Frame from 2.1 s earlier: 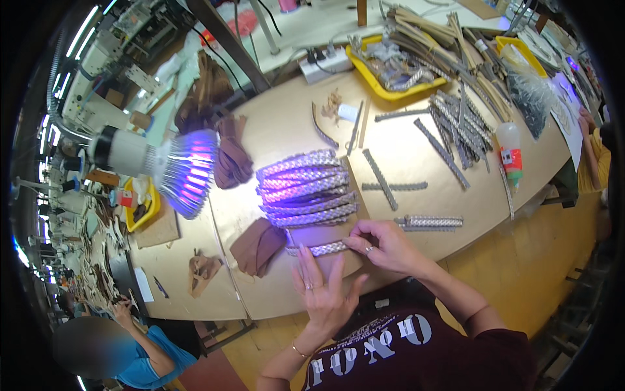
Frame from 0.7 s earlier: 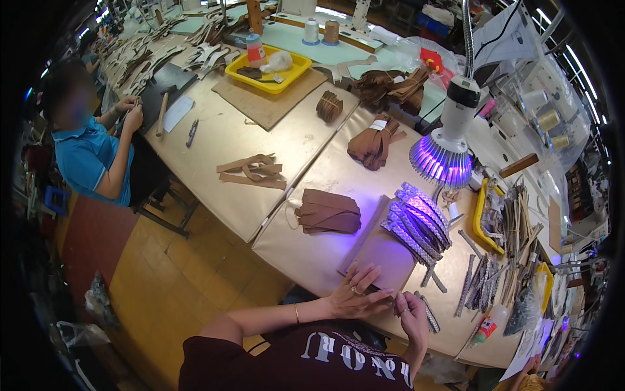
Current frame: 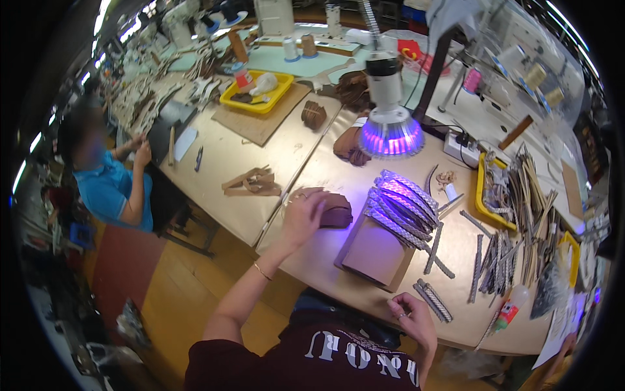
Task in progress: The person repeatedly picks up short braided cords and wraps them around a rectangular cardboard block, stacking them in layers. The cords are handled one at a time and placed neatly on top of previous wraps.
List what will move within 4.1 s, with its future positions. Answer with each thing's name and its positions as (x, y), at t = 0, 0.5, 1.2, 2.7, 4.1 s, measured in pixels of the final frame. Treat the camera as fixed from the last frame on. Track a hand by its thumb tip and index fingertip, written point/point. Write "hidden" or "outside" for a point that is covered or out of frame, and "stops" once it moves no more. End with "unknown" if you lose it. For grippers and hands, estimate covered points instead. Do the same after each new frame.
brown backing strip: hidden hidden (319, 217) (384, 256) (379, 252)
left hand: (326, 208)/(329, 198) (319, 209)/(319, 205) (313, 211)/(317, 208) (364, 283)/(368, 255) (363, 317)/(376, 292)
right hand: (389, 303)/(392, 306) (338, 293)/(347, 290) (313, 255)/(321, 240) (395, 264)/(402, 260) (430, 301)/(436, 300)

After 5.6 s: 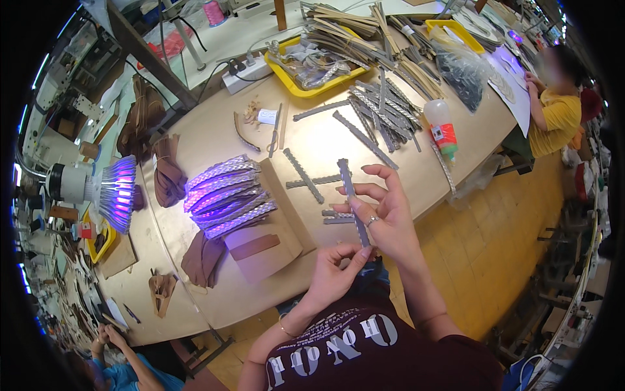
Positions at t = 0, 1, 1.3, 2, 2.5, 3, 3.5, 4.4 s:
silver braided cord: (354, 203) (217, 227) (216, 219) (260, 234) (265, 255) (257, 252) stops
left hand: (368, 252)/(374, 252) (188, 240)/(193, 230) (188, 236)/(193, 226) (247, 263)/(234, 252) (260, 260)/(249, 249) (246, 262)/(237, 244) stops
right hand: (355, 201)/(362, 171) (260, 239)/(249, 181) (256, 224)/(247, 175) (263, 235)/(254, 217) (262, 256)/(256, 234) (257, 253)/(252, 233) (257, 251)/(255, 232) (253, 251)/(247, 234)

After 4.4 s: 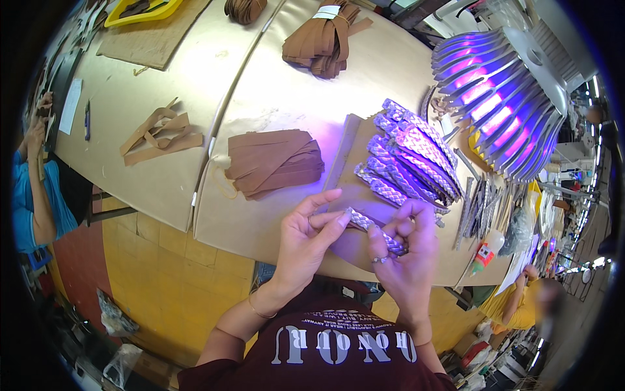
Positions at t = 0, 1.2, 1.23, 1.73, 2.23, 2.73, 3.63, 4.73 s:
brown backing strip: (380, 229) (380, 229) (380, 229) (380, 229) (380, 229) (380, 229) (374, 237) (375, 213)
silver braided cord: (375, 231) (392, 245) (392, 246) (389, 240) (383, 235) (367, 229) (368, 234) (369, 207)
left hand: (343, 220)/(339, 189) (355, 256)/(369, 239) (354, 257)/(368, 240) (353, 254)/(363, 236) (348, 251)/(361, 234) (338, 249)/(351, 229) (358, 274)/(359, 224) (331, 240)/(321, 207)
right hand: (375, 229)/(397, 217) (404, 248)/(416, 261) (403, 248)/(415, 262) (406, 245)/(414, 259) (401, 239)/(404, 253) (383, 230)/(385, 242) (383, 241)/(382, 247) (406, 221)/(402, 233)

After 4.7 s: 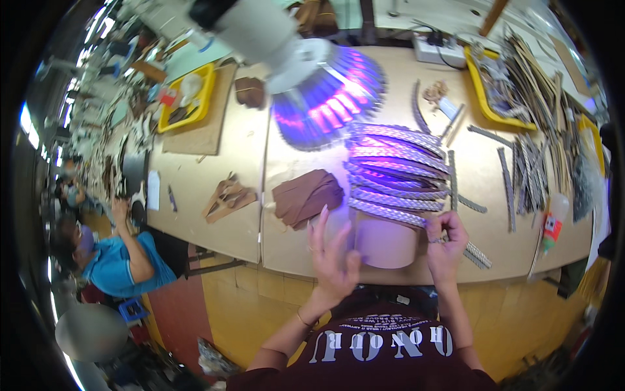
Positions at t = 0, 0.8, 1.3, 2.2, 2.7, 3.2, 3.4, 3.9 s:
brown backing strip: hidden (315, 209) (413, 266) (384, 243) (390, 242) stops
silver braided cord: (476, 251) (476, 251) (476, 251) (476, 251) (469, 246) (482, 241) (493, 259) (433, 247)
left hand: (357, 248)/(342, 222) (322, 240)/(318, 234) (375, 268)/(370, 243) (327, 230)/(329, 233) (365, 279)/(357, 271) (445, 275)/(451, 237) (450, 274)/(457, 238) (392, 235)/(392, 201)
right hand: (428, 217)/(432, 229) (403, 270)/(405, 254) (417, 254)/(407, 240) (407, 246)/(412, 235) (457, 247)/(467, 240) (483, 238)/(481, 239) (499, 245)/(487, 249) (435, 238)/(417, 233)

